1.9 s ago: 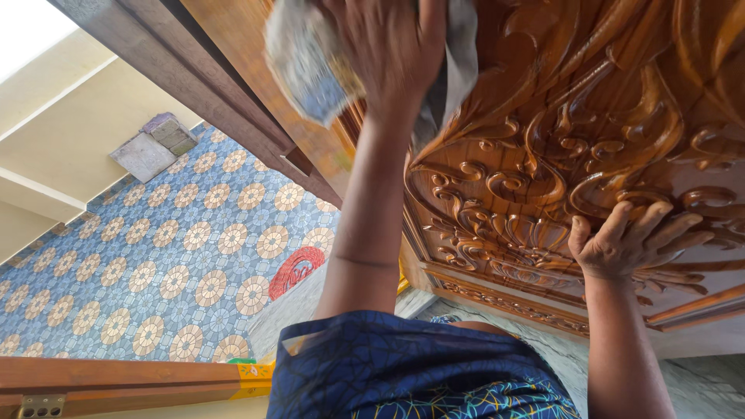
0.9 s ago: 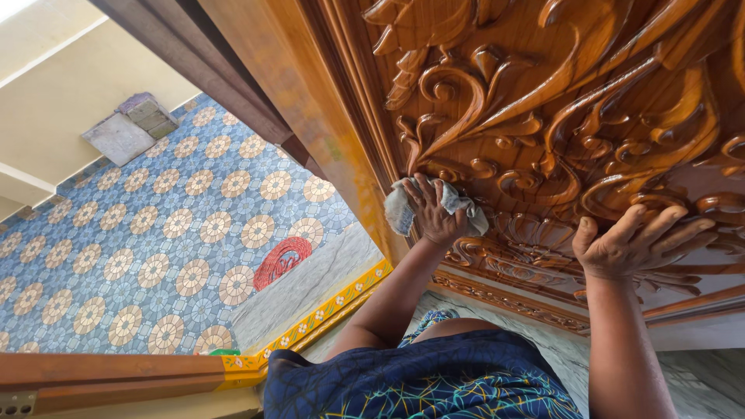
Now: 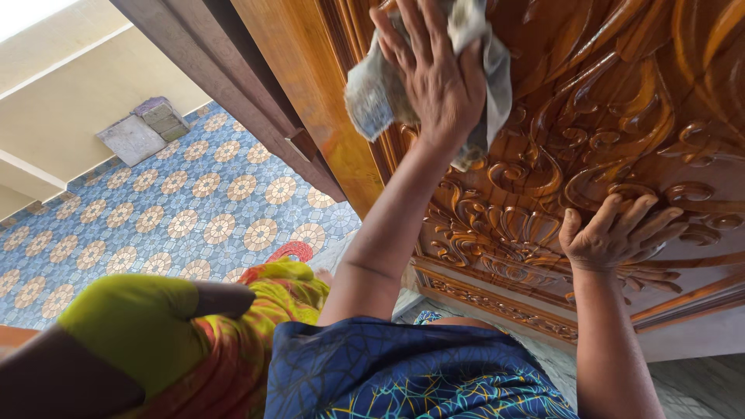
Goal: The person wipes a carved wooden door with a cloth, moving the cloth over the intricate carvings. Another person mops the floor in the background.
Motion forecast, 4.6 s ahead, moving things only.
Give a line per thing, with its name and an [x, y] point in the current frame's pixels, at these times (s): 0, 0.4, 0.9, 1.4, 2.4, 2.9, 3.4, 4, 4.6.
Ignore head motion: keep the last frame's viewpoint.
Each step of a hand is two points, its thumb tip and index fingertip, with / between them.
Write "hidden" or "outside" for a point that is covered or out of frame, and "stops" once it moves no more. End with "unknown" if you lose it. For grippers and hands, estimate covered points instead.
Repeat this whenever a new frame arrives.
grey-white cleaning cloth: [428, 81] [447, 99] [469, 119] [476, 172] [475, 204] [518, 79] [537, 115] [555, 150] [543, 227]
right hand: [576, 213]/[616, 194] [572, 217]/[617, 199] [564, 219]/[609, 197] [564, 212]/[609, 190] [451, 206]/[458, 181] [504, 44]/outside unknown

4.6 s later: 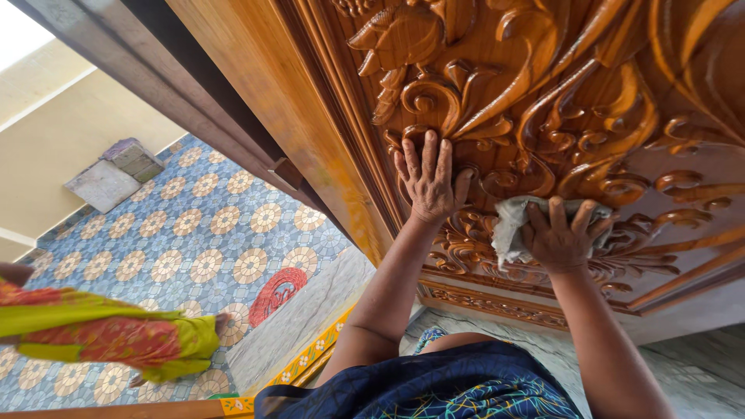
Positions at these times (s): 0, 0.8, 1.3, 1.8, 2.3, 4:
grey-white cleaning cloth: [547, 227] [659, 127] [722, 126] outside [716, 212] [602, 71]
left hand: [467, 168]/[445, 141] [461, 166]/[440, 137] [461, 165]/[437, 138] [457, 163]/[430, 131] [455, 164]/[430, 133] [463, 169]/[441, 143]
right hand: [525, 222]/[534, 207] [670, 95]/outside unknown

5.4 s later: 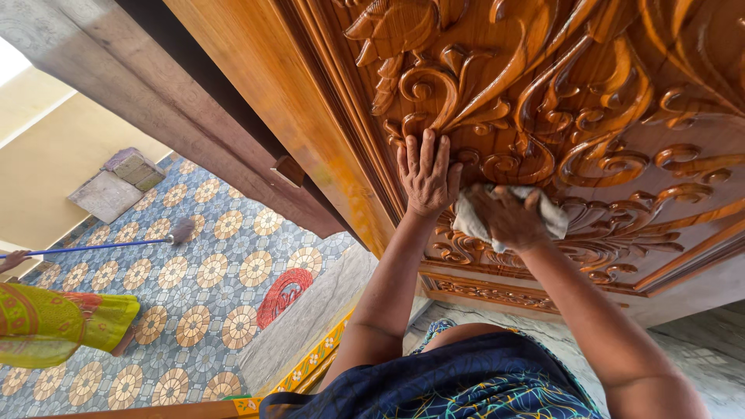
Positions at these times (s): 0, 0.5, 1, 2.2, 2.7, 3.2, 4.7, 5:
grey-white cleaning cloth: [510, 214] [545, 102] [448, 92] [494, 195] hidden hidden [499, 259] [492, 249]
left hand: [458, 162]/[445, 136] [453, 168]/[443, 145] [425, 205]/[396, 187] [414, 186]/[391, 164] [470, 120]/[446, 78] [480, 118]/[464, 74] [496, 250]/[481, 216] [482, 245]/[479, 220]
right hand: [477, 224]/[471, 189] [553, 63]/[542, 18] [398, 51]/[388, 13] [457, 195]/[433, 185] unknown

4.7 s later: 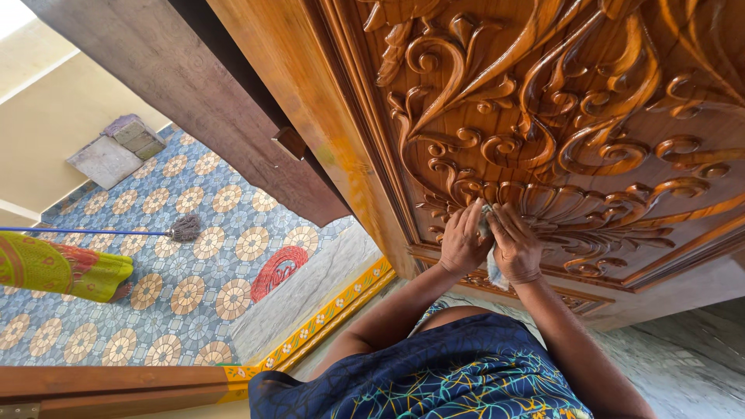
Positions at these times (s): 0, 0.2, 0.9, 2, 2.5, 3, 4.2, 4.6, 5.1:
grey-white cleaning cloth: [492, 242] [486, 232] [469, 218] [415, 202] [421, 97] [437, 26] [432, 208] [419, 156] [488, 36]
left hand: [490, 234]/[478, 199] [477, 229]/[476, 204] [415, 195]/[411, 182] [432, 205]/[415, 189] [482, 90]/[435, 54] outside [458, 214]/[454, 197] [462, 165]/[464, 152] outside
right hand: [499, 224]/[490, 211] [497, 220]/[497, 205] [519, 211]/[520, 204] [487, 238]/[491, 197] [575, 166]/[608, 126] [579, 167]/[618, 132] [578, 164]/[615, 120] [582, 167]/[611, 133] [580, 159]/[606, 127]

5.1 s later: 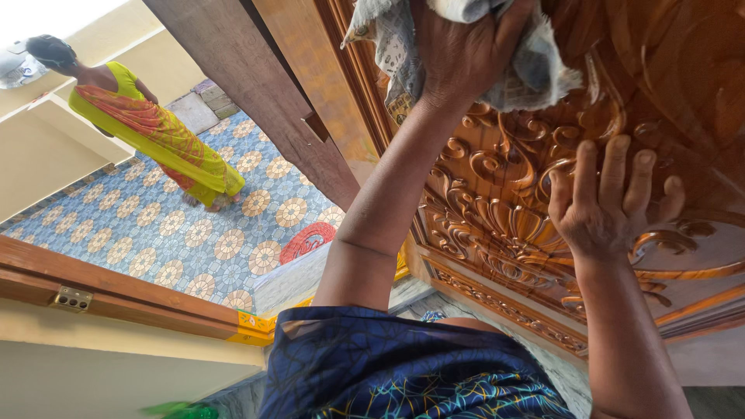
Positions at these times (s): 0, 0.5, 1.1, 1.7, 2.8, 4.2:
grey-white cleaning cloth: [466, 47] [478, 151] [461, 209] [419, 164] [592, 100] [439, 196]
left hand: [517, 12]/outside [522, 155]/[531, 138] [500, 211]/[500, 195] [450, 160]/[430, 151] [636, 100]/[673, 79] [470, 193]/[461, 179]
right hand: [560, 181]/[591, 154] [584, 192]/[632, 166] [585, 188]/[626, 154] [598, 192]/[645, 155] [624, 193]/[666, 169] [622, 178]/[660, 151]

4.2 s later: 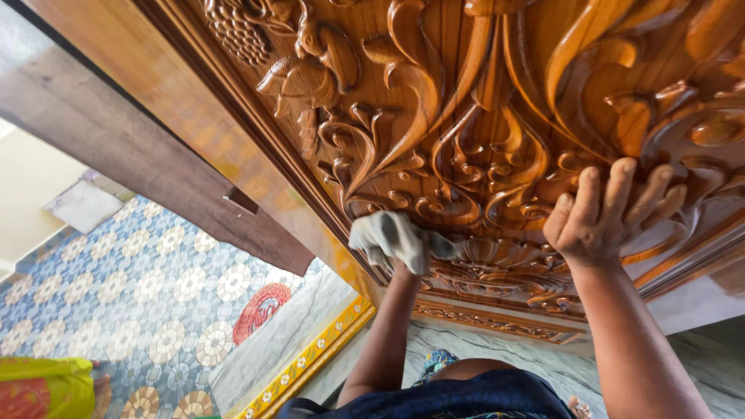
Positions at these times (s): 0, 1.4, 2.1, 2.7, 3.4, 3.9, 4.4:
grey-white cleaning cloth: [396, 240] [579, 214] [501, 257] [402, 217] [518, 123] [701, 176] [633, 261]
left hand: [424, 229]/[412, 218] [634, 230]/[618, 196] [537, 266]/[525, 246] [434, 209]/[433, 211] [575, 106]/[556, 62] outside [676, 288]/[690, 242]
right hand: [566, 197]/[592, 169] [695, 202]/outside [694, 194]/outside [697, 196]/outside [684, 206]/[741, 162] [671, 211]/[721, 174] [583, 312]/[616, 290]

